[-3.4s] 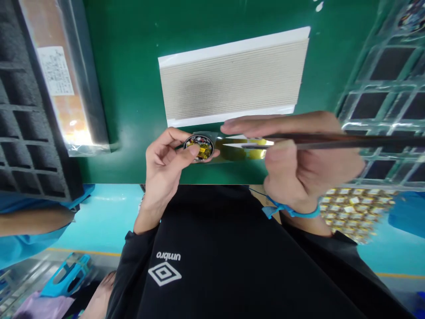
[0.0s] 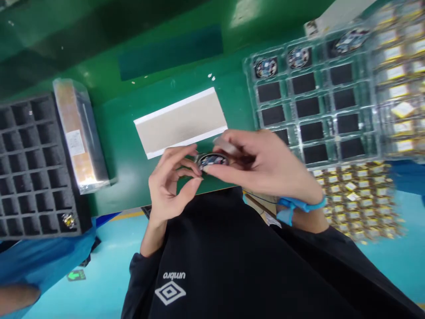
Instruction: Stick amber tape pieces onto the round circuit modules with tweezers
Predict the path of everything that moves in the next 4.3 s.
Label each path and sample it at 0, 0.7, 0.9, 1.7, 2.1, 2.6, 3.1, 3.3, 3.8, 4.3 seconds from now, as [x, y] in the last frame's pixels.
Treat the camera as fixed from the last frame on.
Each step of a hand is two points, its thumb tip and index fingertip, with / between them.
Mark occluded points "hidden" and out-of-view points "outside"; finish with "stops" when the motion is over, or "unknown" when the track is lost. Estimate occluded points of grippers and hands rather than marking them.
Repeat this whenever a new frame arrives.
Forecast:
round circuit module: [212, 161] [163, 173] [160, 174] [152, 193] [154, 202] [165, 197] [176, 194] stops
metal tweezers with white tips: [229, 149] [180, 153] [187, 152] [192, 178] [187, 180] [188, 179] [189, 177] stops
left hand: [202, 181]/[196, 152] [157, 176]/[161, 168] [161, 175]/[159, 165] [158, 193]/[160, 192] [159, 199]/[162, 197] [168, 197]/[171, 198] [177, 196]/[180, 196] stops
right hand: [198, 167]/[227, 163] [154, 168]/[175, 167] [155, 173]/[176, 167] [179, 180]/[173, 180] [181, 181]/[167, 181] [182, 181]/[166, 181] [183, 179]/[167, 177] [181, 180]/[168, 182] [181, 179]/[172, 179] [177, 176]/[172, 179]

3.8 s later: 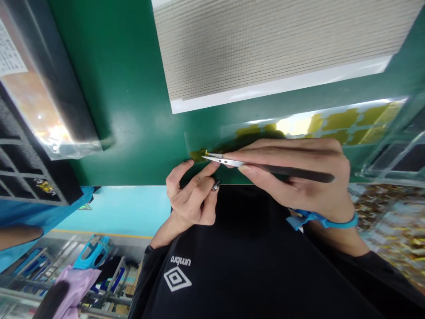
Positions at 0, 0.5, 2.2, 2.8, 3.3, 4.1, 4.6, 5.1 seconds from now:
round circuit module: [215, 185] [215, 186] [176, 189] [188, 164] [187, 169] [187, 172] [184, 176] [187, 178]
amber tape piece: [199, 155] [198, 155] hidden [208, 168] [186, 173] [190, 171] [190, 167] [195, 160]
left hand: [210, 184]/[218, 185] [209, 184]/[218, 186] [180, 217]/[188, 156] [206, 186]/[185, 135] [212, 192]/[181, 138] [212, 192]/[184, 138] [207, 194]/[177, 139] [211, 197]/[176, 143]
right hand: [236, 165]/[223, 165] [227, 157]/[221, 164] unknown

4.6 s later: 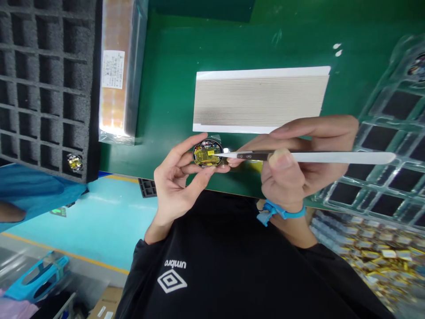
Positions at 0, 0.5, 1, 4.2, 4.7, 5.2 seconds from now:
metal tweezers with white tips: [299, 157] [302, 156] [301, 155] hidden hidden [358, 145]
amber tape piece: [207, 157] [208, 157] [209, 156] hidden [209, 160] [213, 164]
left hand: [218, 166]/[209, 133] [220, 168]/[210, 134] [218, 172]/[211, 136] [219, 171]/[211, 137] [212, 160]/[202, 145] [217, 165]/[206, 150]
right hand: [269, 148]/[250, 150] [269, 150]/[258, 136] [278, 150]/[252, 149] unknown

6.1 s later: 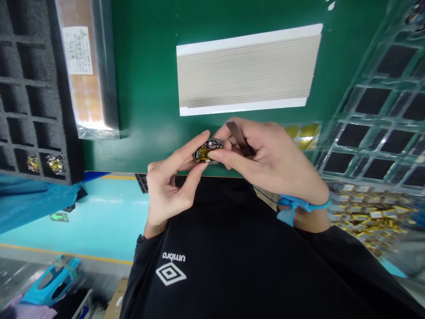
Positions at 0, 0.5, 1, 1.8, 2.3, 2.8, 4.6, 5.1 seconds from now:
round circuit module: [208, 151] [204, 142] [205, 138] [199, 150] [184, 126] [184, 126] [180, 114] [180, 110]
metal tweezers with white tips: [240, 139] [242, 128] [282, 173] [283, 111] [229, 88] [225, 93] hidden hidden
amber tape piece: [205, 154] [204, 145] [205, 140] hidden hidden hidden [183, 115] [182, 111]
left hand: [208, 163]/[209, 130] [207, 154]/[207, 123] [203, 140]/[197, 120] [194, 150]/[200, 149] [183, 129]/[186, 123] [182, 127]/[186, 122] [188, 102]/[171, 131] [193, 94]/[172, 127]
right hand: [197, 157]/[218, 156] [212, 129]/[206, 147] [263, 178]/[235, 162] [236, 113]/[222, 97] [202, 104]/[191, 85] [210, 113]/[198, 83] unknown

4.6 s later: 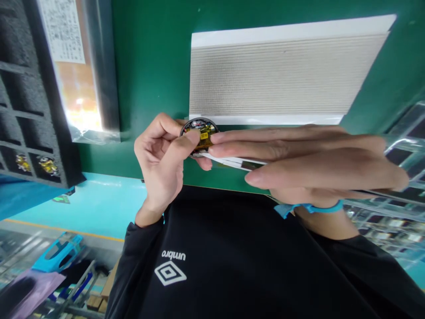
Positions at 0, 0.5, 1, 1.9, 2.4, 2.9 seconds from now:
round circuit module: [200, 136] [201, 135] [192, 127] [187, 122] [190, 132] [197, 138]
metal tweezers with white tips: hidden hidden [312, 135] [257, 123] [289, 134] [302, 161]
amber tape piece: [203, 137] [205, 137] [196, 129] [192, 124] [194, 133] [202, 140]
left hand: [216, 129]/[184, 150] [227, 122]/[188, 151] [200, 121]/[182, 140] [199, 119]/[183, 131] [201, 119]/[177, 140] [212, 123]/[184, 148]

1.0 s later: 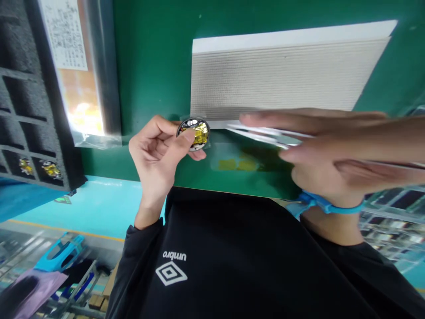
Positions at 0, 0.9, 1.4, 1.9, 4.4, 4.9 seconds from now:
round circuit module: [193, 134] [188, 127] [190, 138] [198, 145] [197, 138] [191, 136]
metal tweezers with white tips: [312, 144] [257, 129] [290, 141] [302, 167] hidden [262, 131]
amber tape piece: [197, 136] [193, 129] [195, 139] [203, 147] [202, 140] hidden
left hand: [200, 128]/[183, 146] [200, 125]/[184, 136] [201, 126]/[178, 146] [212, 132]/[185, 154] [210, 126]/[185, 148] [195, 137]/[183, 148]
right hand: [286, 138]/[250, 145] [225, 129]/[218, 134] [245, 131]/[228, 145] [228, 158]/[217, 148] unknown

